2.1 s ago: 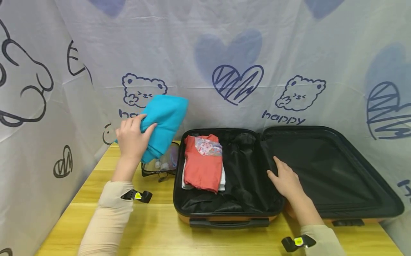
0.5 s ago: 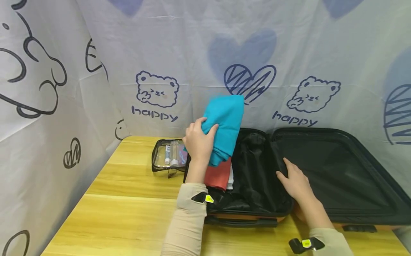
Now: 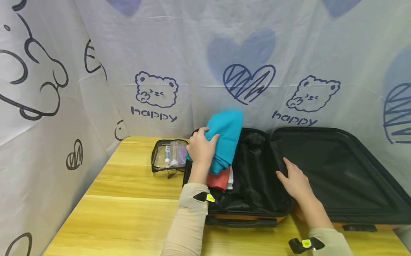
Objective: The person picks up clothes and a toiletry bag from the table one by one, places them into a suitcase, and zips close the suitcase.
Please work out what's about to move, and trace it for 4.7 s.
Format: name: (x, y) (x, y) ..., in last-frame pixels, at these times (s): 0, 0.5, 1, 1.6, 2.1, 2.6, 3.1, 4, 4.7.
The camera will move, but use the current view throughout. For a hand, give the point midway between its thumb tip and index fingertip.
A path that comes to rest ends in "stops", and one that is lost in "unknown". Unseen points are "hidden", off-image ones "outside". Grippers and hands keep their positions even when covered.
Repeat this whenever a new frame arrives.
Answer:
folded teal garment: (222, 139) (217, 155) (215, 156) (211, 154) (213, 157) (213, 157) (215, 158) (215, 158) (211, 159)
left hand: (212, 130) (211, 140) (207, 144) (218, 148) (217, 153) (218, 150) (218, 143) (218, 144) (204, 139)

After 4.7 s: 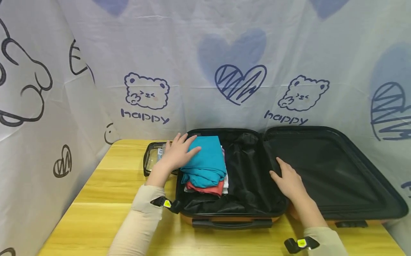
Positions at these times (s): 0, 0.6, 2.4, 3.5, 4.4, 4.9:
clear toiletry bag: (156, 156) (156, 156) (164, 157) (164, 157) (166, 156) (163, 158)
left hand: (197, 140) (166, 139) (157, 155) (158, 156) (158, 151) (158, 157)

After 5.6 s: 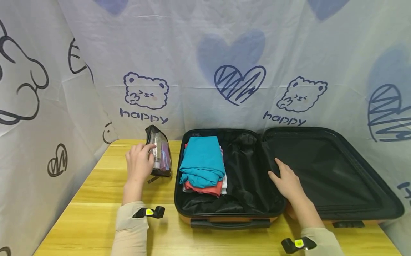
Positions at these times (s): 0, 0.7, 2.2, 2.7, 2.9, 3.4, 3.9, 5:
clear toiletry bag: (159, 151) (162, 139) (235, 135) (243, 145) (245, 150) (245, 162) stops
left hand: (155, 148) (157, 138) (228, 127) (238, 139) (239, 141) (238, 147) (237, 155) (238, 158)

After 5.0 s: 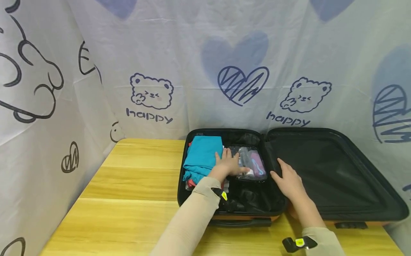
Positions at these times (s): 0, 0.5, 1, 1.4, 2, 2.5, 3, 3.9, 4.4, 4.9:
left hand: (240, 158) (237, 142) (219, 134) (191, 142) (186, 152) (185, 157) (184, 156) (189, 161) unknown

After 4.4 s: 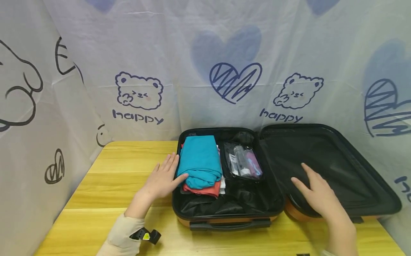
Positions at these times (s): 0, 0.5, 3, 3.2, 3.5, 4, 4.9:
pink hard-shell suitcase: (275, 174) (275, 174) hidden (276, 164) (275, 157) (270, 151) (237, 160)
right hand: (291, 168) (351, 187) unknown

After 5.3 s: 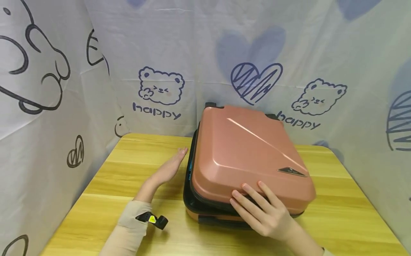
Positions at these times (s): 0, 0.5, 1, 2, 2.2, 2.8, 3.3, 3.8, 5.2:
pink hard-shell suitcase: (249, 162) (245, 163) stops
left hand: (186, 148) (187, 144) (193, 149) (194, 149) (193, 148) (192, 145) (193, 145) (193, 147) (211, 169)
right hand: (236, 200) (224, 209) (232, 210) (289, 158) (286, 155) (282, 153) (282, 153) (281, 153) (288, 163)

